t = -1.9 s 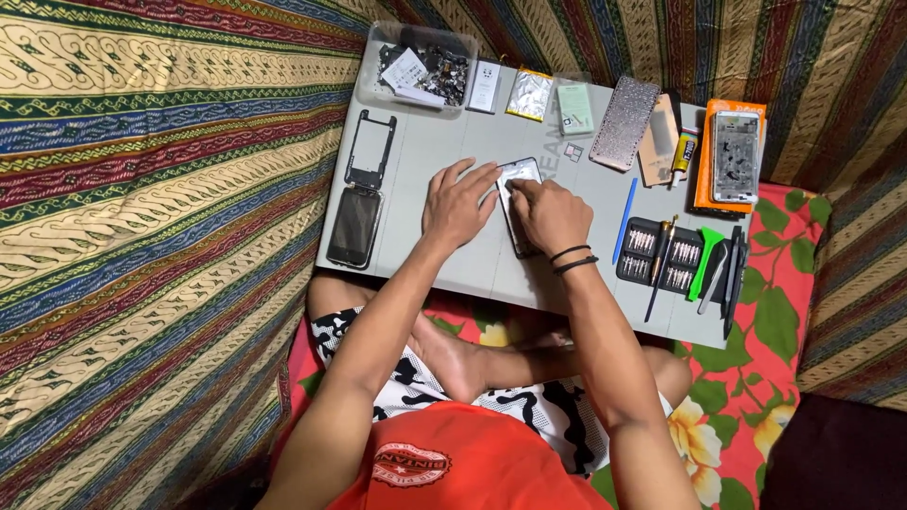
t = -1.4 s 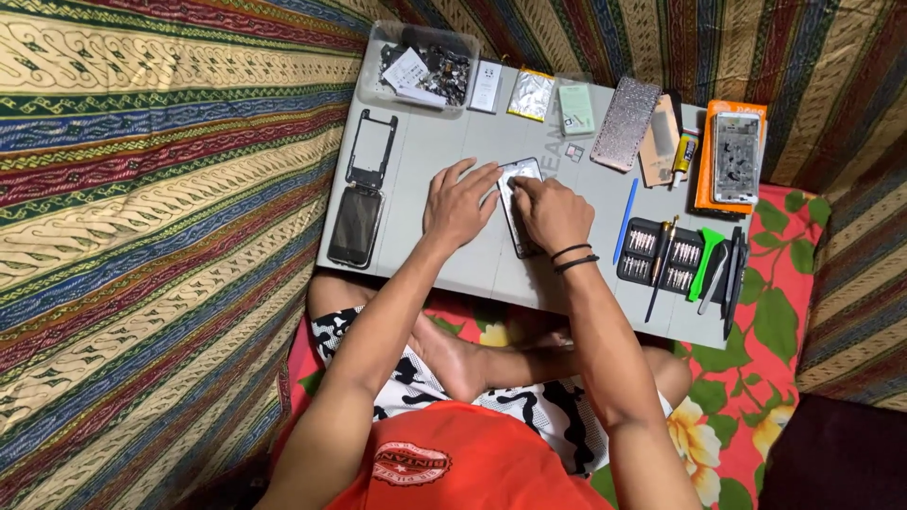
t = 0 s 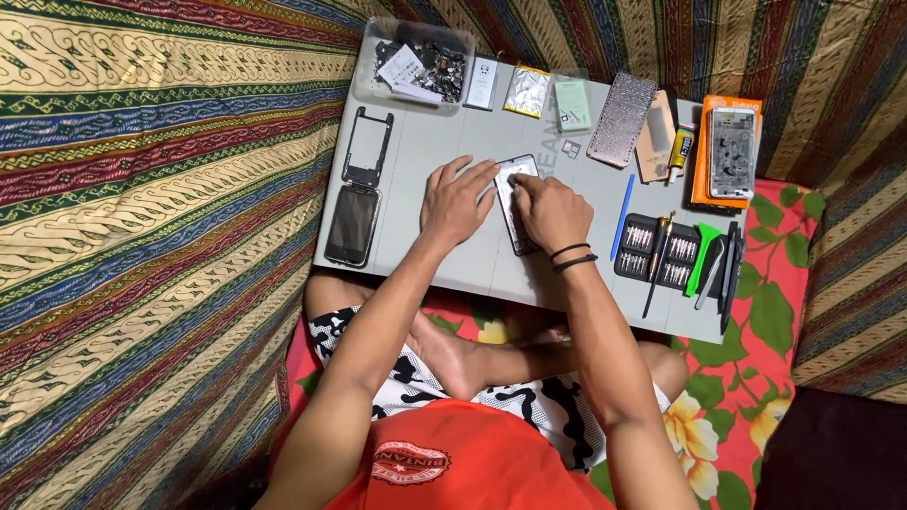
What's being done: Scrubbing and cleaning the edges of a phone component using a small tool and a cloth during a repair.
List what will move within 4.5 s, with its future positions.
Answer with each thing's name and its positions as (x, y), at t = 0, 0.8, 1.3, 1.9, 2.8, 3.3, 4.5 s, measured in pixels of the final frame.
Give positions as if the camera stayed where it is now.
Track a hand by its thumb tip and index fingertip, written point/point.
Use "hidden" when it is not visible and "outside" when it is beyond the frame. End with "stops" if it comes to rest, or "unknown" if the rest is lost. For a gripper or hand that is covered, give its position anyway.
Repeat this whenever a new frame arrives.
small pale green scraper tool with metal blade: (516, 184) (519, 185) (535, 194) (505, 208) (576, 196) (564, 193) (563, 194)
left hand: (494, 188)/(499, 169) (494, 191)/(499, 170) (494, 188)/(496, 169) (496, 195)/(496, 200) (493, 145)/(496, 130) (507, 212)/(500, 175) (437, 81)/(435, 81)
right hand: (521, 190)/(520, 182) (525, 192)/(524, 182) (533, 198)/(540, 181) (505, 217)/(512, 207) (568, 189)/(581, 182) (556, 192)/(571, 185) (555, 196)/(569, 187)

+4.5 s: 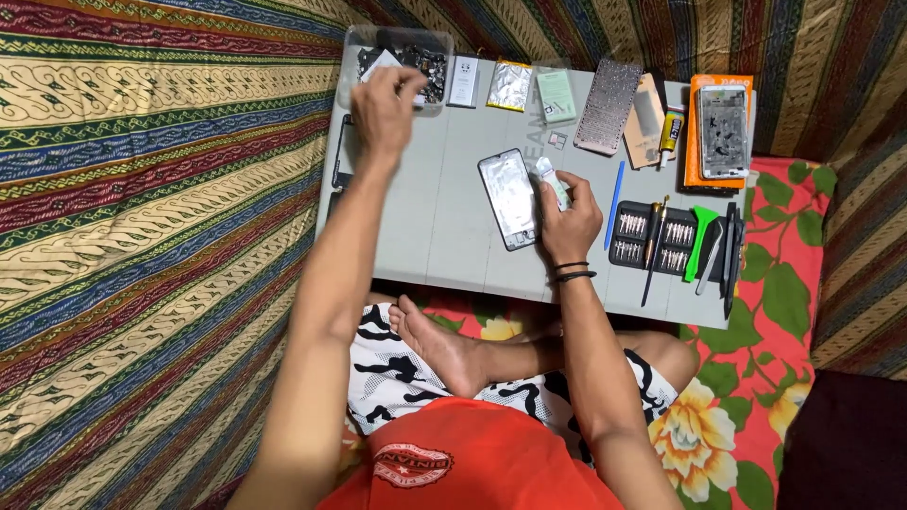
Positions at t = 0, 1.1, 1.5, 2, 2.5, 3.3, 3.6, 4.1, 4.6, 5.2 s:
left hand: (420, 81)/(419, 82) (469, 232)/(463, 202) (471, 216)/(460, 185) (480, 216)/(467, 181) (492, 236)/(485, 202) (491, 234)/(485, 199) (483, 238)/(480, 205) (474, 258)/(471, 235) (404, 52)/(400, 56) (425, 110)/(441, 117)

